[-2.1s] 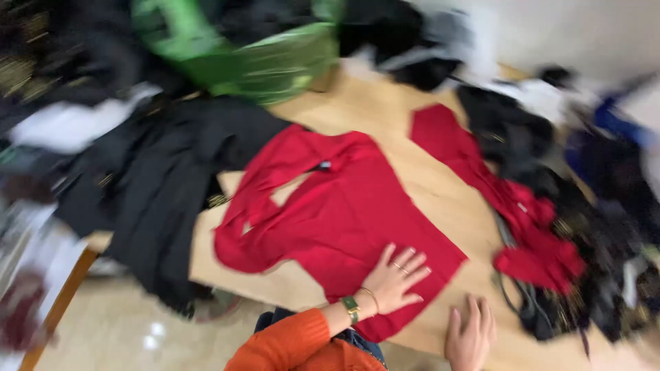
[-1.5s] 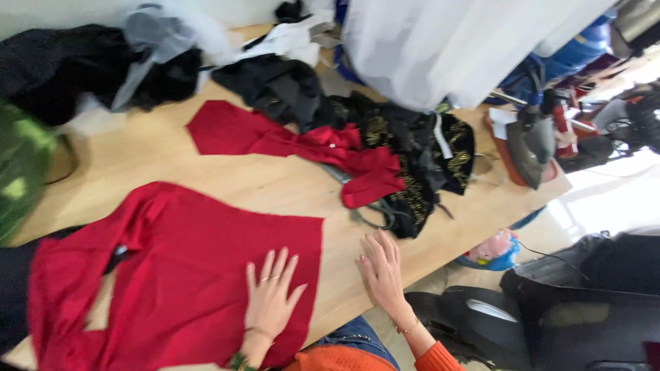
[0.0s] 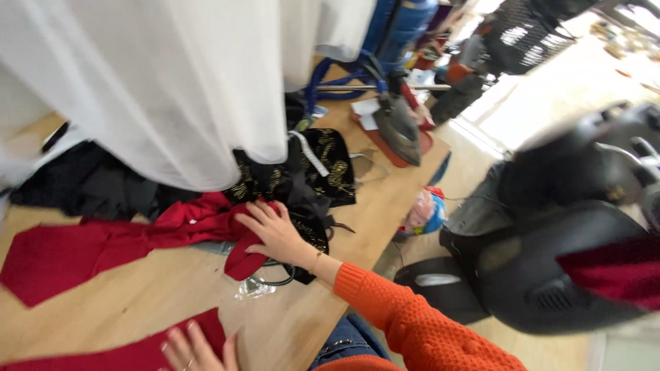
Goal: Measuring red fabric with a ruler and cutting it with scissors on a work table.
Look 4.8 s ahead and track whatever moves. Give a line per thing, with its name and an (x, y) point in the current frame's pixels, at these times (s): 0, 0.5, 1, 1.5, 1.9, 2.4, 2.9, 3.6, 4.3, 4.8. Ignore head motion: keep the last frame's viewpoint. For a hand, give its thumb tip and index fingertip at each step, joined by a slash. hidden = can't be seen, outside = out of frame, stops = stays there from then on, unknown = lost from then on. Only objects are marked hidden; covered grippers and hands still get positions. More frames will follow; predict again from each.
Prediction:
large red fabric scrap: (129, 242) (129, 242) (124, 248) (169, 200) (259, 206) (251, 200) stops
clear plastic ruler: hidden hidden hidden hidden hidden hidden hidden hidden (102, 258) (88, 286)
white tailor's chalk: (193, 221) (193, 221) (193, 221) hidden hidden hidden (209, 239) (171, 233) hidden hidden
thin red fabric strip: hidden hidden hidden (133, 242) (133, 242) (133, 242) (133, 242) (133, 242) (119, 266) (114, 285)
left hand: (231, 337)/(189, 324) (232, 344)/(199, 324) (217, 352)/(181, 331) (206, 357)/(169, 336) (203, 359)/(168, 337) (203, 358)/(169, 337) (209, 357)/(178, 335) (208, 360)/(180, 337) (202, 367)/(174, 345) (125, 363)/(87, 362)
right hand: (247, 252)/(237, 215) (249, 254)/(236, 229) (149, 280)/(124, 250) (160, 170)/(159, 165) (256, 177)/(268, 172) (208, 236)/(211, 226) (209, 241)/(207, 236) (165, 240)/(173, 236) (116, 266)/(123, 258) (107, 285)/(110, 283)

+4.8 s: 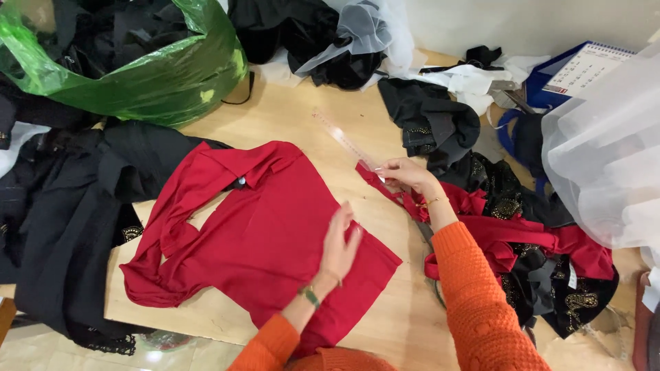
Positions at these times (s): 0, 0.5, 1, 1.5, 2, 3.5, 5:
clear plastic ruler: (371, 165) (359, 172) (353, 163) (314, 150) (270, 80) (274, 189) (271, 176)
white tailor's chalk: hidden hidden (438, 217) (435, 224) (421, 228) (407, 267) (391, 257)
left hand: (358, 229)/(348, 205) (351, 157)/(355, 160) (329, 139)/(331, 139) (277, 123)/(276, 122) (273, 86)/(287, 70) (246, 174)/(245, 166) (250, 161)/(249, 154)
right hand: (379, 176)/(378, 176) (388, 209)/(389, 206) (424, 234)/(427, 235) (432, 225)/(434, 227) (419, 230)/(419, 232) (410, 271)/(414, 269) (392, 260)/(396, 261)

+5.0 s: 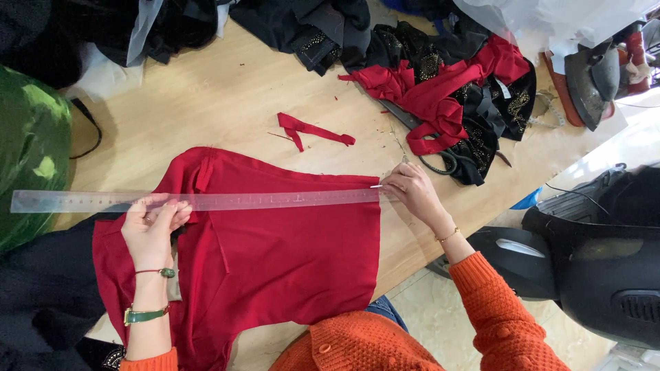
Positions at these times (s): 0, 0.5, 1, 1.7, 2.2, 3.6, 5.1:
clear plastic ruler: (211, 202) (210, 198) (209, 195) (220, 186) (223, 179) (224, 176) (226, 171)
white tailor's chalk: (376, 187) (373, 188) (350, 189) (314, 186) (285, 183) (285, 182) (214, 159)
left hand: (175, 203)/(167, 197) (177, 198)/(172, 193) (179, 191)/(174, 189) (183, 179)/(177, 179) (187, 169)/(180, 170) (177, 161)/(167, 158) (184, 151)/(176, 153)
right hand: (379, 188)/(381, 186) (377, 188)/(380, 187) (356, 189)/(359, 189) (321, 189)/(324, 189) (294, 185)/(298, 188) (295, 185)/(300, 187) (226, 165)/(233, 168)

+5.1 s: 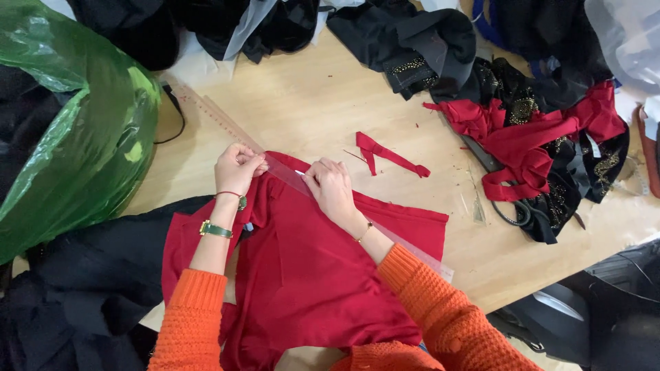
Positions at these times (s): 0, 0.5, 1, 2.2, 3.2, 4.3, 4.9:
clear plastic ruler: (301, 182) (300, 183) (297, 180) (376, 141) stops
white tailor's chalk: (300, 173) (291, 167) (287, 164) (422, 177) stops
left hand: (262, 155)/(254, 155) (262, 156)/(255, 156) (263, 158)/(255, 157) (255, 173)/(232, 171) (254, 130)/(257, 117) (321, 203)/(314, 171) (434, 267)/(424, 233)
right hand: (304, 177)/(311, 182) (294, 170)/(300, 172) (291, 167)/(296, 170) (421, 184)/(427, 182) (313, 259)/(306, 229) (372, 250)/(368, 223) (519, 238)/(528, 218)

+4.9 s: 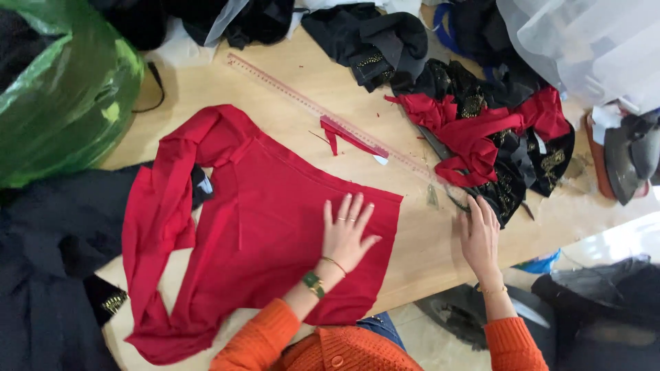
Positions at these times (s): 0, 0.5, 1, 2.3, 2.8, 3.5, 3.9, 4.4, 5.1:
clear plastic ruler: (343, 125) (333, 121) (326, 117) (336, 136) (271, 204) (272, 196) (270, 196) (273, 191) (278, 184)
white tailor's chalk: (381, 160) (381, 160) (380, 158) (414, 194) (405, 213) (404, 198) (401, 200) (398, 203) (373, 200)
left hand: (380, 236)/(372, 204) (434, 268)/(436, 257) (428, 260)/(429, 255) (365, 226)/(363, 220) (319, 211)/(311, 207) (308, 202)/(299, 200) (312, 200)/(303, 199) (311, 196)/(302, 195) (311, 193)/(302, 192)
right hand: (461, 216)/(469, 197) (442, 184)/(439, 177) (386, 165)/(386, 159) (420, 195)/(422, 194) (412, 214)/(414, 213) (410, 201)/(406, 195) (409, 203)/(407, 201) (405, 206)/(403, 204) (380, 205)/(377, 203)

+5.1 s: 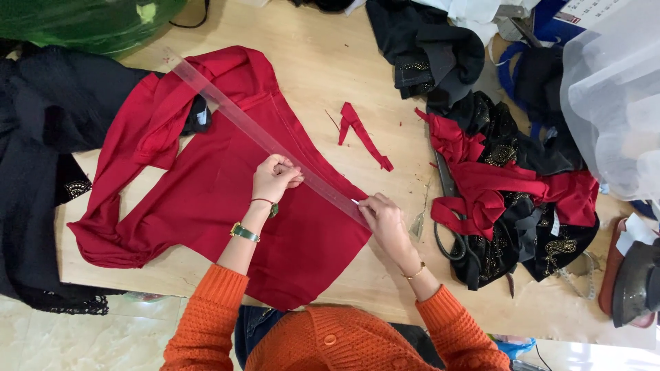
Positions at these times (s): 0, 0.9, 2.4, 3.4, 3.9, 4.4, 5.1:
clear plastic ruler: (278, 150) (288, 149) (306, 171) (300, 191) (428, 180) (415, 150) (415, 150)
white tailor's chalk: (356, 202) (320, 172) (309, 161) (401, 148) stops
left hand: (299, 168)/(292, 164) (299, 164)/(299, 164) (306, 165)/(301, 165) (303, 194)/(297, 194) (239, 257)/(219, 249) (259, 270)/(258, 275) (188, 256)/(187, 251)
right hand: (360, 210)/(358, 207) (325, 179)/(323, 179) (313, 167)/(311, 165) (366, 207)/(364, 197) (419, 194)/(436, 173) (313, 200)/(309, 174) (223, 270)/(218, 249)

